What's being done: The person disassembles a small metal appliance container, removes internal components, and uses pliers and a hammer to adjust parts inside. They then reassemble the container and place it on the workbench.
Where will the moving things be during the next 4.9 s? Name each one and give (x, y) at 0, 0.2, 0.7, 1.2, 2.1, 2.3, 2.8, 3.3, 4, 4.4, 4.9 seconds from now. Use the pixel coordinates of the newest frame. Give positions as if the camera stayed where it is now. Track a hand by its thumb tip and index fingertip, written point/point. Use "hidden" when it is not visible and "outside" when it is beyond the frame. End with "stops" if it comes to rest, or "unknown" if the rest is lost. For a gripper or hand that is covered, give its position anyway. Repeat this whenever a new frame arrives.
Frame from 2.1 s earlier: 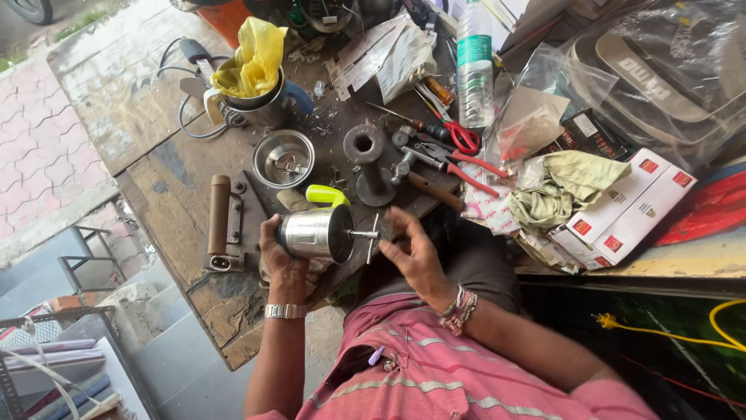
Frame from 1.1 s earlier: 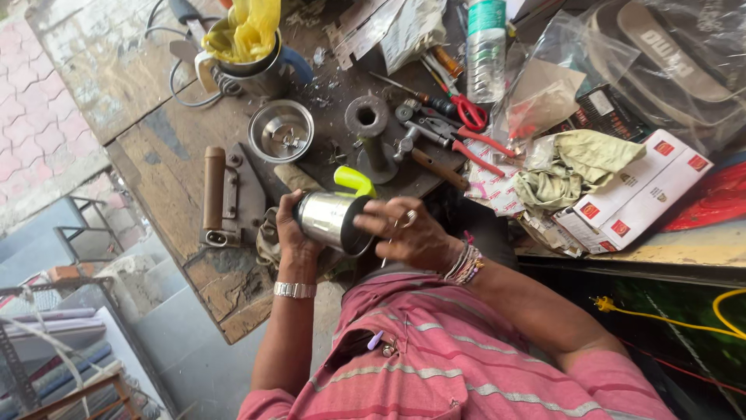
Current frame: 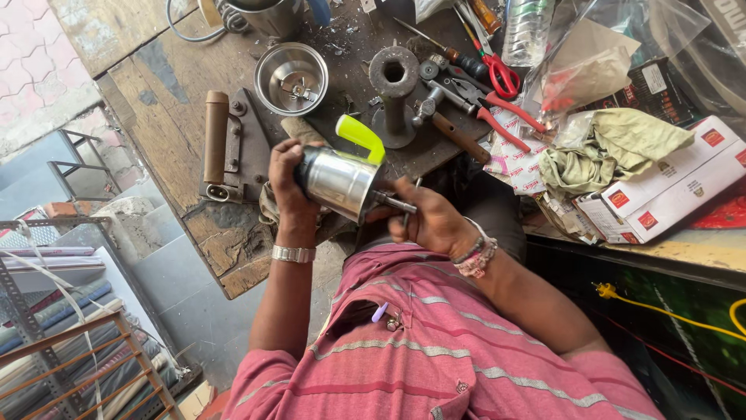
steel mixer jar with lime-green handle: (338, 182) (319, 178) (307, 179) (284, 175) (355, 176) (368, 189) (363, 191) (364, 201) (412, 197) (386, 173) (374, 199)
metal T-handle socket wrench: (400, 205) (385, 203) (464, 79) stops
mixer blade with shaft: (347, 103) (347, 103) (347, 103) (326, 86) (391, 154) (370, 188) (359, 197) (362, 201) (405, 191) hidden hidden
left hand: (294, 151)/(295, 139) (275, 140)/(282, 140) (270, 155)/(293, 150) (270, 153)/(303, 145) (307, 162)/(326, 155) (324, 170)/(343, 166) (323, 173)/(345, 169) (329, 170)/(357, 166) (363, 173)/(366, 161) (388, 212)/(391, 198) (395, 214)/(402, 182)
right hand: (386, 215)/(372, 200) (404, 219)/(390, 214) (480, 122)/(466, 106) (326, 113)/(322, 96) (401, 154)/(399, 143) (385, 185)/(378, 177) (376, 196)/(363, 189) (381, 207)/(361, 202) (433, 178)/(411, 168) (436, 160)/(415, 153) (365, 239)/(402, 148)

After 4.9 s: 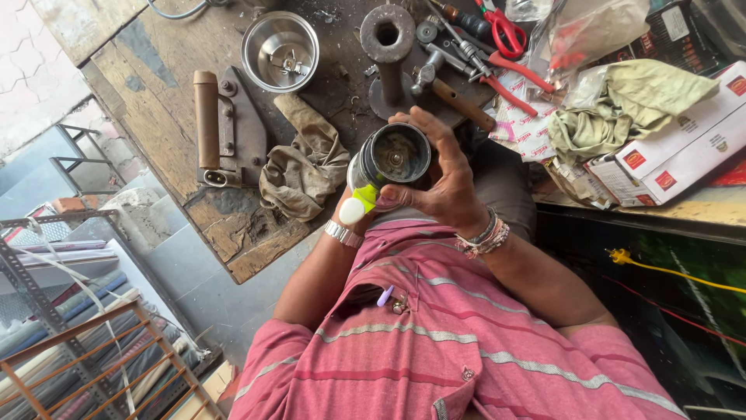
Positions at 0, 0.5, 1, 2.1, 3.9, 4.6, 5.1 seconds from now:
steel mixer jar with lime-green handle: (388, 160) (393, 160) (426, 149) (386, 182) (377, 140) stops
mixer blade with shaft: hidden hidden (433, 147) hidden (391, 103) (419, 86) (428, 73)
left hand: (407, 174)/(411, 144) (405, 164)/(412, 142) (406, 157)/(417, 144) (379, 194)/(380, 182) (392, 118)/(394, 103) (418, 100)/(421, 84) (426, 87)/(427, 71)
right hand: (385, 193)/(416, 107) (397, 196)/(428, 114) (461, 123)/(430, 120) (421, 144)/(403, 150) outside unknown

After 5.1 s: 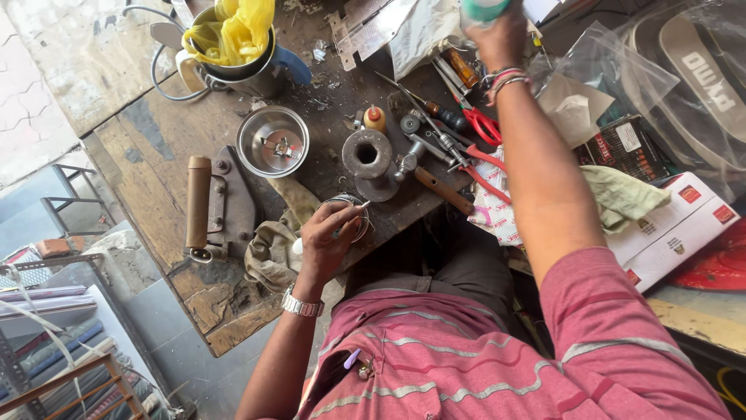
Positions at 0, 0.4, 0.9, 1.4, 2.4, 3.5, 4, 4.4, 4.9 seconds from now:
mixer blade with shaft: (360, 208) (363, 202) (366, 207) (366, 207) (369, 210) (383, 212) (382, 214) stops
small black box of spare parts: hidden hidden (522, 49) (513, 59) (525, 60) (540, 72) stops
left hand: (359, 221)/(358, 207) (360, 214)/(360, 200) (363, 219)/(362, 205) (364, 219)/(363, 205) (366, 221)/(366, 208) (378, 224)/(380, 206) (378, 226)/(378, 207) (374, 224)/(374, 207) (373, 230)/(373, 213)

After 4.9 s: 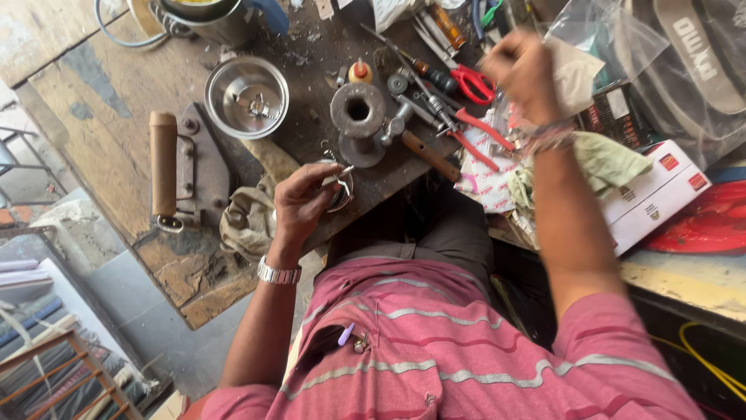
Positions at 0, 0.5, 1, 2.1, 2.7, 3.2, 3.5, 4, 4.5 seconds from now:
mixer blade with shaft: (343, 174) (381, 230) (379, 229) (338, 205) (372, 234) (383, 259) (386, 272) (387, 265) (345, 260)
small oil bottle with red nozzle: (360, 73) (360, 73) (360, 73) (360, 73) (443, 118) (435, 206) (432, 226) (440, 215) (403, 129)
left hand: (337, 186)/(336, 167) (375, 243)/(374, 230) (373, 235)/(377, 219) (336, 215)/(333, 198) (368, 242)/(366, 229) (378, 263)/(380, 252) (383, 278)/(386, 266) (382, 269)/(381, 258) (340, 270)/(336, 257)
right hand: (489, 56)/(489, 55) (399, 189)/(402, 187) (399, 219)/(395, 212) (385, 123)/(389, 97) (435, 160)/(450, 124) (437, 257)/(429, 255) (431, 286)/(428, 283) (448, 253)/(444, 252) (408, 152)/(410, 132)

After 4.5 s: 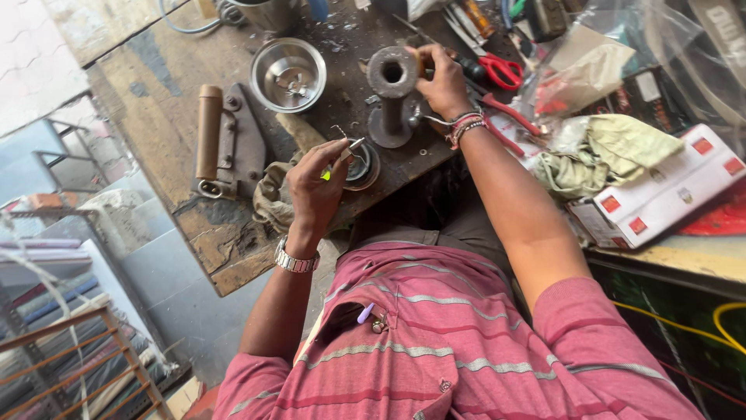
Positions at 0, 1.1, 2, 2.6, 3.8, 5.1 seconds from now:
steel mixer jar with lime-green handle: (357, 166) (383, 171) (370, 177) (374, 187) (378, 178) (470, 165)
mixer blade with shaft: (352, 145) (360, 137) hidden hidden hidden (462, 158)
small oil bottle with red nozzle: (415, 62) (368, 79) stops
left hand: (347, 156)/(343, 139) (356, 151)/(354, 134) (350, 167)/(367, 161) (367, 199)/(377, 169) (385, 181)/(391, 165) (379, 160)/(378, 152)
right hand: (418, 76)/(421, 55) (415, 123)/(393, 127) (407, 157)/(391, 142) (425, 151)/(427, 145) (403, 170)/(404, 158) (459, 143)/(451, 135)

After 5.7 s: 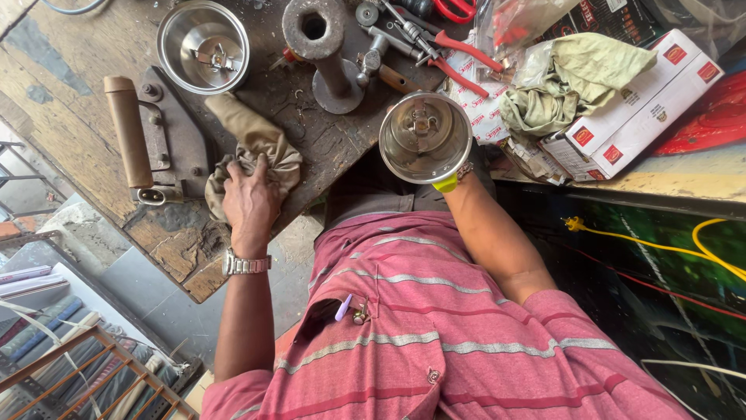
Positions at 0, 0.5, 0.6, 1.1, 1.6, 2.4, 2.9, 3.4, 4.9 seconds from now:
steel mixer jar with lime-green handle: (425, 138) (418, 135) (413, 134) (364, 150) (327, 173) (323, 161) (328, 154) (312, 159) (272, 146)
left hand: (272, 185)/(262, 152) (261, 182)/(253, 177) (263, 180)/(249, 172) (362, 168)/(367, 149) (345, 183)/(346, 154) (328, 143)/(339, 130) (341, 151)/(341, 127) (328, 162)/(323, 139) (306, 151)/(281, 119)
right hand: (422, 104)/(409, 98) (422, 99)/(405, 93) (421, 100)/(403, 95) (384, 125)/(375, 118) (345, 172)/(343, 162) (345, 152)/(334, 142) (352, 128)/(350, 116) (384, 67)/(394, 66) (341, 31)/outside

